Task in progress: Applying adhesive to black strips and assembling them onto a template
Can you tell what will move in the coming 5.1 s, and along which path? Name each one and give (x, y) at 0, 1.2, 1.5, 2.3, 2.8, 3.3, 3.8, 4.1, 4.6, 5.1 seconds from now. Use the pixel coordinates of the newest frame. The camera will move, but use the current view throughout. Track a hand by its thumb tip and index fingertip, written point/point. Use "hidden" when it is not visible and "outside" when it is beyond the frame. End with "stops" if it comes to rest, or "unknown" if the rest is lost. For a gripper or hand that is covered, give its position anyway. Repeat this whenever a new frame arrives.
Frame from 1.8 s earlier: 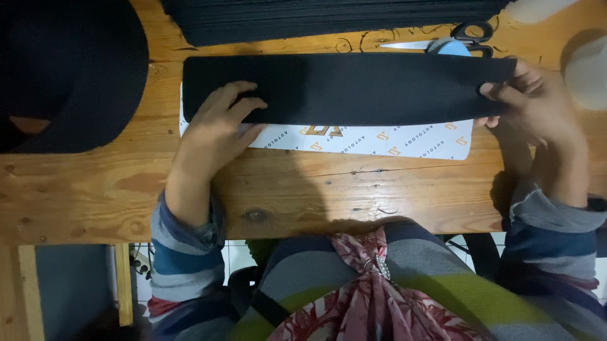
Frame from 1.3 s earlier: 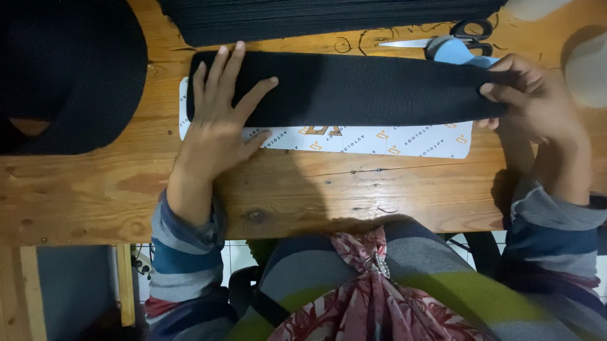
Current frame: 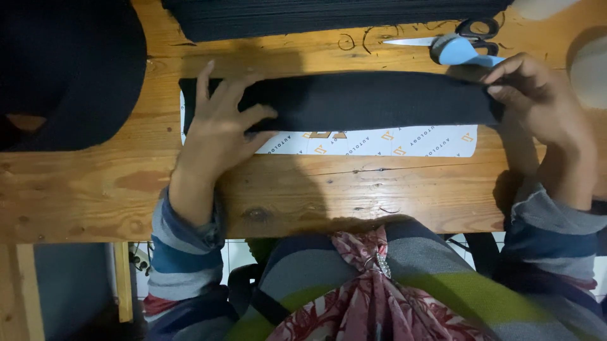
black fabric strip: (343, 100) (331, 108) (332, 108) (333, 102) (333, 105) (335, 106) (336, 107) (336, 107) (335, 115) (333, 113)
left hand: (280, 127)/(271, 113) (270, 116)/(266, 82) (273, 120)/(268, 93) (273, 118)/(266, 102) (270, 115)/(263, 104) (271, 113)/(264, 107) (274, 113)/(266, 108) (275, 113)/(268, 108) (272, 135)/(263, 103) (266, 131)/(263, 102)
right hand: (494, 88)/(490, 81) (419, 133)/(430, 70) (427, 120)/(430, 95) (426, 103)/(426, 90) (423, 105)/(424, 91) (427, 102)/(430, 92) (429, 104)/(432, 95) (431, 103)/(436, 95) (425, 131)/(427, 81) (434, 118)/(431, 85)

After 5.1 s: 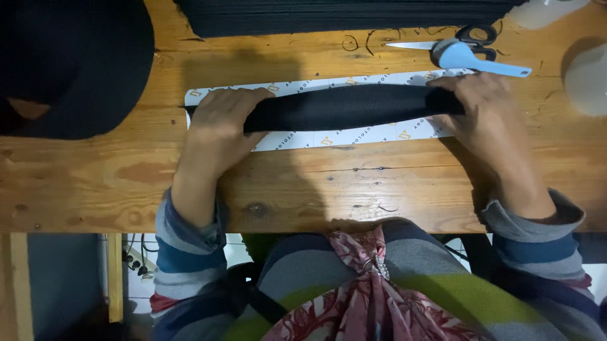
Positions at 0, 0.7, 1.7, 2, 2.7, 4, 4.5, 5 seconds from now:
black fabric strip: (337, 108) (338, 108) (350, 101) (349, 100) (357, 102) (345, 113) stops
light blue brush: (472, 61) (472, 61) (472, 61) (472, 61) (472, 61) (473, 60) (528, 57) (531, 104)
black-handled scissors: (447, 44) (447, 44) (447, 44) (447, 44) (447, 44) (447, 44) (486, 49) (492, 47)
left hand: (270, 123)/(269, 94) (266, 127)/(269, 84) (256, 127)/(238, 99) (253, 125)/(235, 104) (248, 123)/(236, 82) (211, 100)/(202, 78) (268, 158)/(262, 94) (273, 153)/(270, 92)
right hand: (435, 118)/(433, 84) (433, 134)/(435, 72) (447, 114)/(454, 84) (445, 112)/(457, 80) (469, 121)/(469, 73) (492, 73)/(499, 39) (557, 60)/(567, 34) (426, 158)/(432, 83)

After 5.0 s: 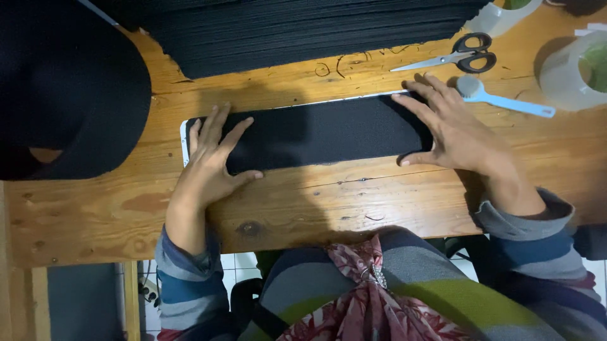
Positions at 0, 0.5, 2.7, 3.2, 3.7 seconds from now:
black fabric strip: (327, 133) (321, 130) (304, 133) (309, 74) (315, 69)
white label roll: hidden hidden hidden (69, 108) (158, 171)
right hand: (403, 166)/(395, 96) (408, 153)/(404, 89) (377, 147)/(371, 107) (395, 116)/(407, 74) (395, 117)/(405, 69)

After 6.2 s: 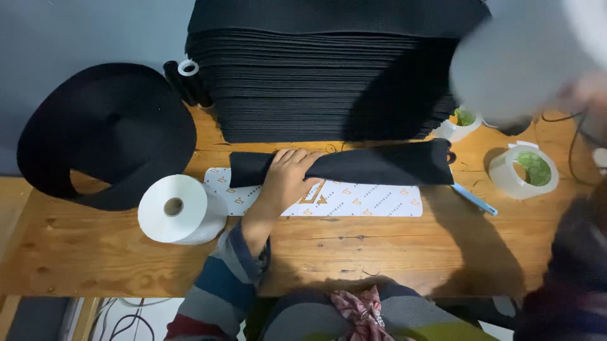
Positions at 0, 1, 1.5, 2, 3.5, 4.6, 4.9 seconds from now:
black fabric strip: (341, 167) (354, 164) (404, 155) (353, 13) (362, 18) (355, 15) (355, 15)
white label roll: (183, 209) (183, 209) (183, 209) (183, 209) (183, 209) (183, 209) (203, 205)
plastic-wrapped white label roll: (526, 57) (424, 243) stops
left hand: (319, 179)/(322, 153) (330, 182)/(323, 153) (330, 183)/(338, 122) (263, 15)/outside (232, 5)/outside (169, 148)/(141, 110) (181, 198)/(139, 173)
right hand: (546, 141)/(583, 73) (478, 242)/(477, 215) (587, 144)/(564, 141) (536, 17)/(532, 1) (541, 41)/(530, 2) (510, 63)/(509, 21) (432, 223)/(420, 201)

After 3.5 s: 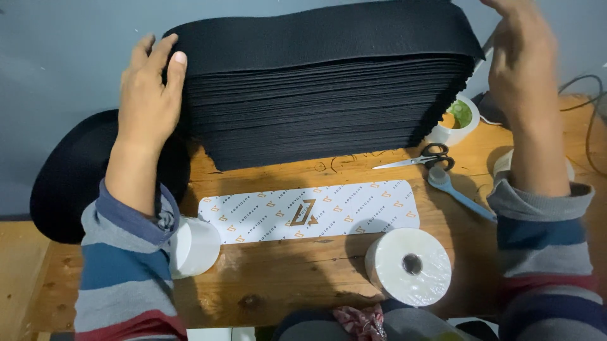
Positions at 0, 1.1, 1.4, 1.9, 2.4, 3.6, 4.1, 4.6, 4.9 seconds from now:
white label roll: (193, 247) (193, 247) (173, 249) (172, 248) (173, 246) (173, 245) (146, 254) (160, 2) (192, 12)
plastic-wrapped white label roll: (408, 266) (408, 266) (408, 266) (403, 262) (419, 242) outside stops
left hand: (177, 57)/(175, 37) (125, 204)/(98, 171) (153, 243)/(113, 223) (200, 261)/(120, 256) (205, 253)/(127, 256) (209, 250)/(136, 251) (189, 259)/(89, 266) (204, 22)/outside (225, 20)/outside
right hand: (507, 41)/(485, 4) (454, 81)/(449, 35) (410, 247)/(398, 222) (414, 312)/(421, 256) (429, 285)/(446, 232) (447, 47)/outside (348, 247)/(335, 223) (356, 242)/(342, 220) (357, 244)/(342, 228)

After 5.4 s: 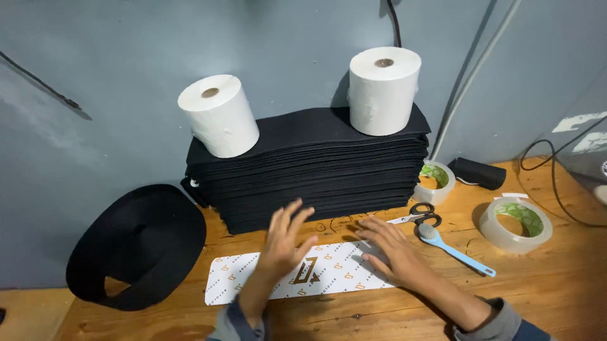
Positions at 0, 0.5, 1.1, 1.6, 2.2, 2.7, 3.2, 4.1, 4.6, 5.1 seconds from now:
clear tape roll with green core: (516, 224) (516, 224) (516, 224) (516, 224) (516, 224) (516, 224) (535, 230) (533, 227) (479, 213) (474, 209)
left hand: (316, 240)/(311, 211) (316, 256)/(311, 235) (320, 294)/(317, 242) (315, 272)/(318, 244) (316, 267)/(320, 243) (318, 277)/(321, 251) stops
right hand: (362, 258)/(356, 235) (363, 248)/(358, 220) (359, 265)/(355, 234) (387, 232)/(387, 209) (432, 200)/(441, 188) (436, 201)/(433, 179) (514, 194)/(531, 208) (508, 217)/(516, 199) (467, 221)/(474, 185) (463, 219)/(468, 181)

